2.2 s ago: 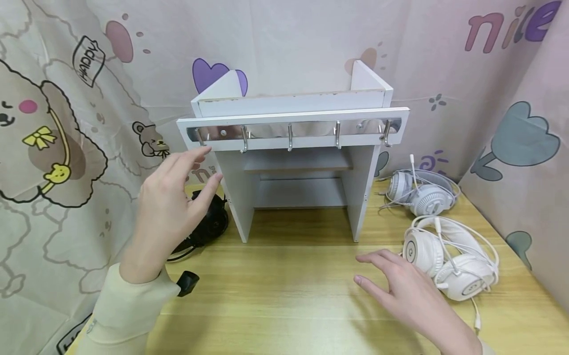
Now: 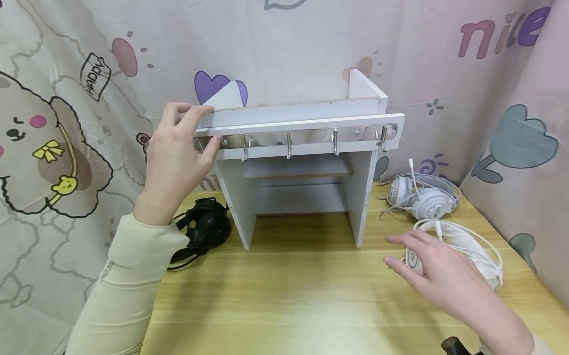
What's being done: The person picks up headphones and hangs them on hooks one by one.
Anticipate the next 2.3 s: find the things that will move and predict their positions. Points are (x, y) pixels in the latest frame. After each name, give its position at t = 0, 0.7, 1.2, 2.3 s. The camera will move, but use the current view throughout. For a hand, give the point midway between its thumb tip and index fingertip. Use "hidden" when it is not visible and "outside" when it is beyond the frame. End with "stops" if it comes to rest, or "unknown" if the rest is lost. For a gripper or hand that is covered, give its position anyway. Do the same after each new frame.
left hand: (208, 121) (209, 123) (215, 127) (213, 131)
right hand: (381, 253) (394, 242) (406, 235) (447, 208)

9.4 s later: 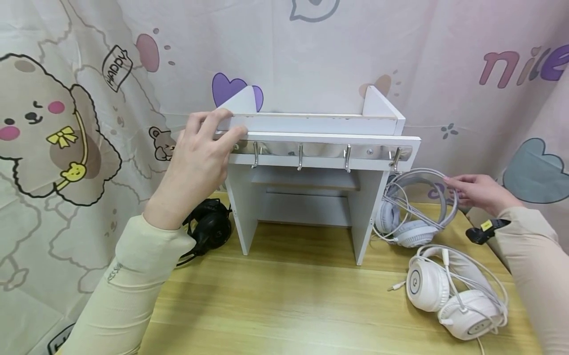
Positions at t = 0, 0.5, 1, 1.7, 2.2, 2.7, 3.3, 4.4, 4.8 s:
light grey headphones: (414, 209) (413, 208) (411, 208) (419, 203) (427, 196) (437, 191) (450, 185) (470, 181) (478, 176)
right hand: (448, 182) (443, 178) (436, 174) (439, 167) (448, 161) (461, 152) (472, 142) (504, 132) (520, 120)

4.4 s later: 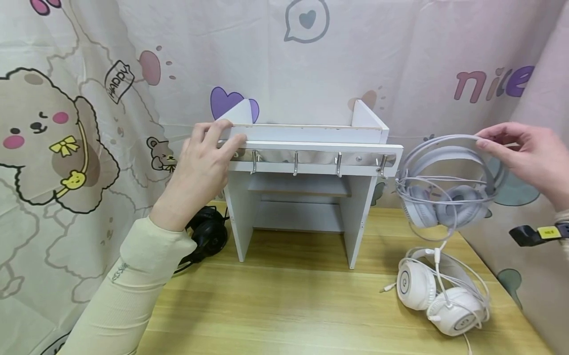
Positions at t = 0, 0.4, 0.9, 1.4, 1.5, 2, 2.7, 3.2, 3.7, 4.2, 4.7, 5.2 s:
light grey headphones: (448, 184) (455, 179) (464, 175) (468, 183) (468, 183) (459, 190) (445, 200) (428, 207) (404, 220) (378, 226) (361, 229) (361, 220)
right hand: (474, 140) (486, 130) (501, 117) (504, 124) (505, 124) (494, 131) (475, 141) (454, 151) (424, 164) (397, 176) (386, 180) (388, 174)

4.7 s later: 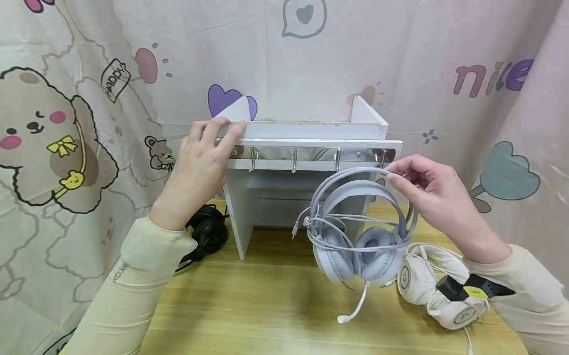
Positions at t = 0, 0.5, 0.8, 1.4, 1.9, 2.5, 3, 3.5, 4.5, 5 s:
light grey headphones: (361, 226) (361, 216) (361, 216) (361, 217) (357, 216) stops
right hand: (385, 177) (388, 171) (388, 171) (387, 172) (385, 175) (386, 177) (387, 178) (391, 180) (405, 185) (424, 191)

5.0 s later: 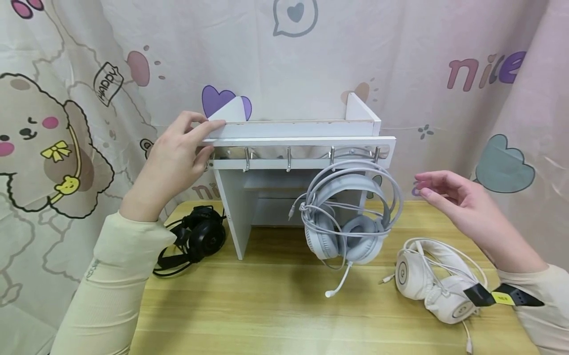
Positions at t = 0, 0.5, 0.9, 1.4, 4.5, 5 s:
right hand: (418, 187) (440, 195) (454, 202) (462, 218) unknown

